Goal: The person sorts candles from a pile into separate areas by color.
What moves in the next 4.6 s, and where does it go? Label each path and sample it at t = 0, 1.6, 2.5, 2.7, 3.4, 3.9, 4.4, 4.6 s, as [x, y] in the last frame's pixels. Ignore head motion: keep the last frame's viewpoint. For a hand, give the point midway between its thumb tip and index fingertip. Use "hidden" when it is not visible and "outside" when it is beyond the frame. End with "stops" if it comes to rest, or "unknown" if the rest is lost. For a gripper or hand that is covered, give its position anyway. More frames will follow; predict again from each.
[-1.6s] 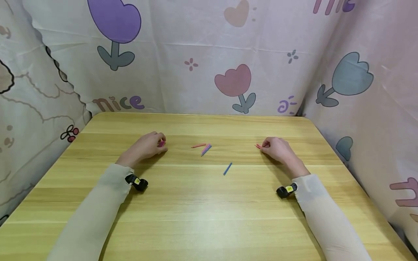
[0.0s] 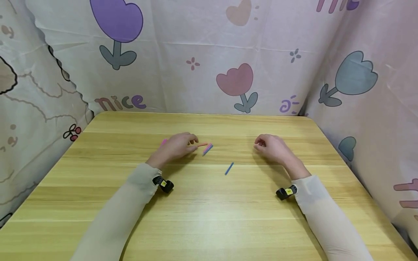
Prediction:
pink candle: [207, 149] [209, 152] [207, 155] [205, 153] [185, 143] [174, 139] [169, 138] [169, 136]
left hand: [193, 146] [203, 154] [202, 156] [200, 155] [182, 146] [170, 141] [165, 139] [165, 138]
right hand: [252, 146] [228, 168] stops

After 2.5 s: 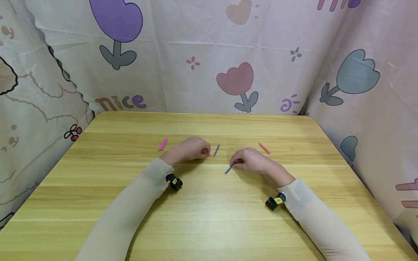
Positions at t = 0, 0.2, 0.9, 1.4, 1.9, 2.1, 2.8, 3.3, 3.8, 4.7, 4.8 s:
pink candle: [208, 154] [205, 153] [186, 143] [174, 138] [169, 137] [169, 136] [165, 137] [165, 139] stops
left hand: [202, 156] [200, 155] [182, 145] [170, 140] [165, 139] [165, 138] [162, 139] [162, 141] stops

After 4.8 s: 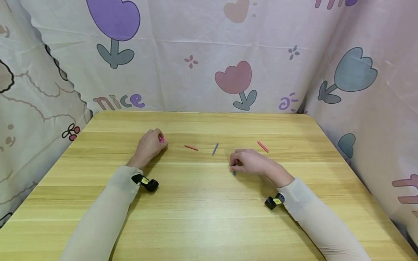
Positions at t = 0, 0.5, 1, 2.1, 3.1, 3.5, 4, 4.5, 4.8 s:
blue candle: [234, 172] [238, 170] [235, 162] [231, 147] [227, 145] [226, 145] stops
left hand: [157, 141] [157, 139] [160, 136] [180, 139] [191, 147] [193, 148] [201, 147] [209, 147] [210, 148]
right hand: [228, 169] [230, 167] [234, 164] [229, 149] [224, 146] stops

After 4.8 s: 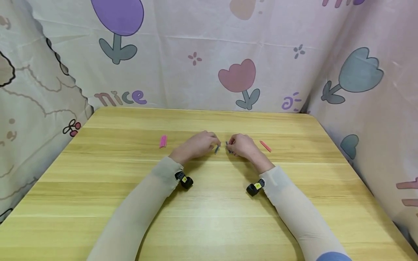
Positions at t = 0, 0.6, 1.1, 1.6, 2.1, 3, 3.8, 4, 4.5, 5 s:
left hand: [213, 147] [212, 150] [212, 152] [213, 154] [211, 153] [207, 150] [217, 147] [217, 148] [216, 156] [219, 156]

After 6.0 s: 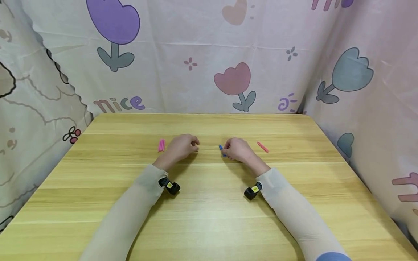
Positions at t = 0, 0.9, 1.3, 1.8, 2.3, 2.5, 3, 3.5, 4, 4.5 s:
left hand: [195, 147] [167, 140] [161, 142] [160, 143] [158, 144] [159, 145] stops
right hand: [220, 152] [213, 146] [197, 146] [183, 144] [184, 147] [185, 148] [185, 150] [188, 152] [189, 154] unknown

